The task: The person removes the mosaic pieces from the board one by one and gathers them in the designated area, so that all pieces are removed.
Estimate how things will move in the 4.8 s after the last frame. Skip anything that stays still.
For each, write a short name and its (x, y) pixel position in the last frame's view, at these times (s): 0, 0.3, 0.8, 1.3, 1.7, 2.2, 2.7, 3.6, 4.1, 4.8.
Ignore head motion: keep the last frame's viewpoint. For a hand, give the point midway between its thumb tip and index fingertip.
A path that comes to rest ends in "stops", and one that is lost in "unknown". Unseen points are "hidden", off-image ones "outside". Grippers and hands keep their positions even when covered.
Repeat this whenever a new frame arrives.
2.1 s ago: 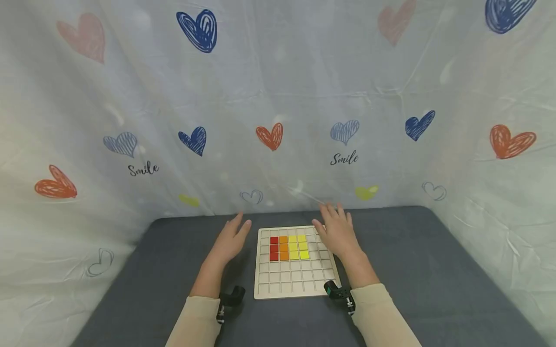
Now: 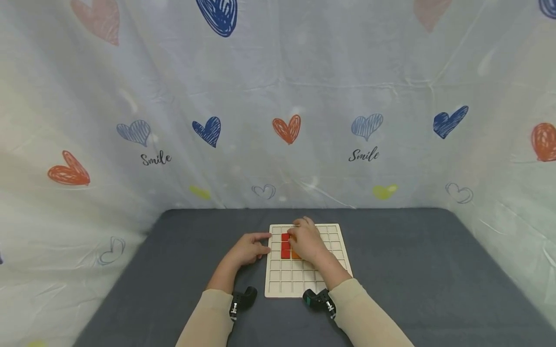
red square tile: (285, 237) (285, 236) (287, 233) (297, 221) (312, 217) (325, 215) (340, 217) (352, 234) stops
right hand: (286, 236) (285, 235) (288, 232) (298, 221) (313, 217) (328, 216) (342, 216) (353, 233) (356, 234) (345, 214)

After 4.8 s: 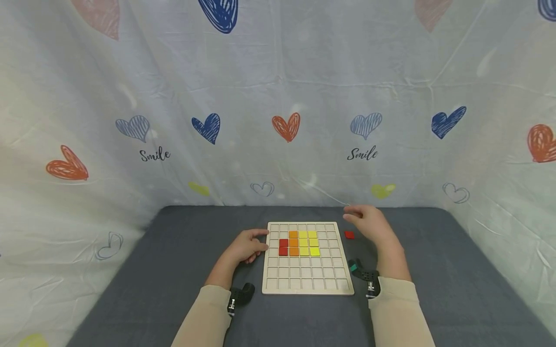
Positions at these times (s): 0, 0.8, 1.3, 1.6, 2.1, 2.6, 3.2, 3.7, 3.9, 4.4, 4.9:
orange square tile: (294, 234) (294, 234) (294, 234) (294, 234) (293, 234) (292, 231) (302, 214) (323, 206) (332, 206) (351, 208) (363, 222)
right hand: (343, 212) (312, 215) (295, 224) (292, 234) (293, 233) (292, 231) (304, 216) (326, 208) (335, 207) (355, 209) (365, 223)

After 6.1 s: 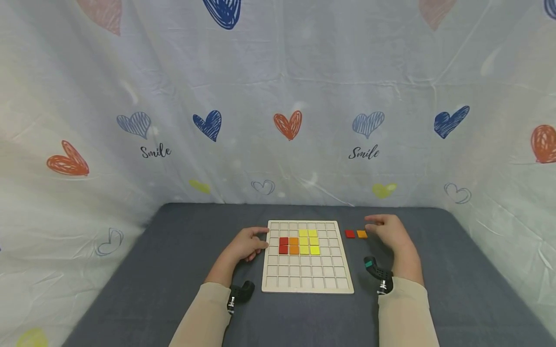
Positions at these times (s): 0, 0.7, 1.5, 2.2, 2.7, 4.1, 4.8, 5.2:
pale yellow square tile: (303, 233) (303, 233) (303, 233) (303, 233) (303, 231) (339, 207) (371, 212) (377, 225)
right hand: (364, 223) (337, 206) (302, 226) (303, 232) (302, 231) (341, 207) (373, 212) (381, 226)

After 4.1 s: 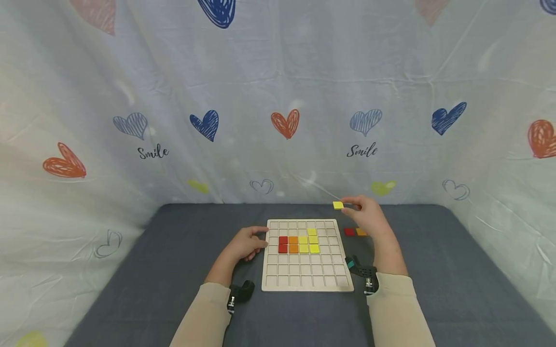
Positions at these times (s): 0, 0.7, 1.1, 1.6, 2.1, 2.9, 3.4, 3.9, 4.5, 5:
pale yellow square tile: (338, 205) (370, 210) (376, 223) (374, 230) stops
right hand: (340, 206) (372, 210) (380, 224) (379, 232) (375, 215) (342, 200) (325, 210) (316, 223) (312, 229) (311, 229)

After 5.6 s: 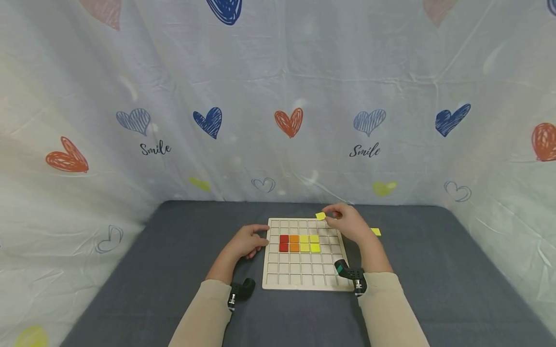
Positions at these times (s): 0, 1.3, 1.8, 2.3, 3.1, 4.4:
yellow square tile: (321, 216) (372, 214) (390, 226) (389, 230) stops
right hand: (323, 216) (374, 215) (394, 227) (394, 230) (382, 211) (300, 222)

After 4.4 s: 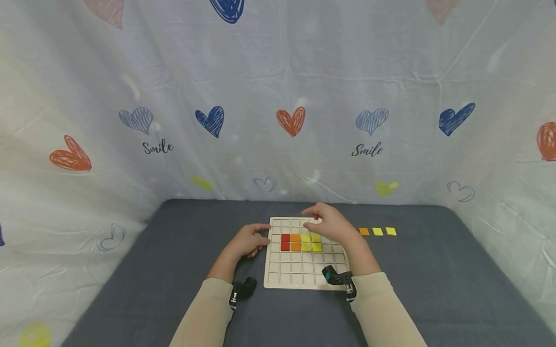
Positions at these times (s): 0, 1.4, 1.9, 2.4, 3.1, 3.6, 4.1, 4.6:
red square tile: (286, 238) (285, 237) (286, 234) (286, 229) (307, 227) (329, 227) (343, 226) (353, 237)
right hand: (301, 221) (287, 237) (287, 235) (287, 231) (309, 230) (331, 230) (346, 228) (354, 238)

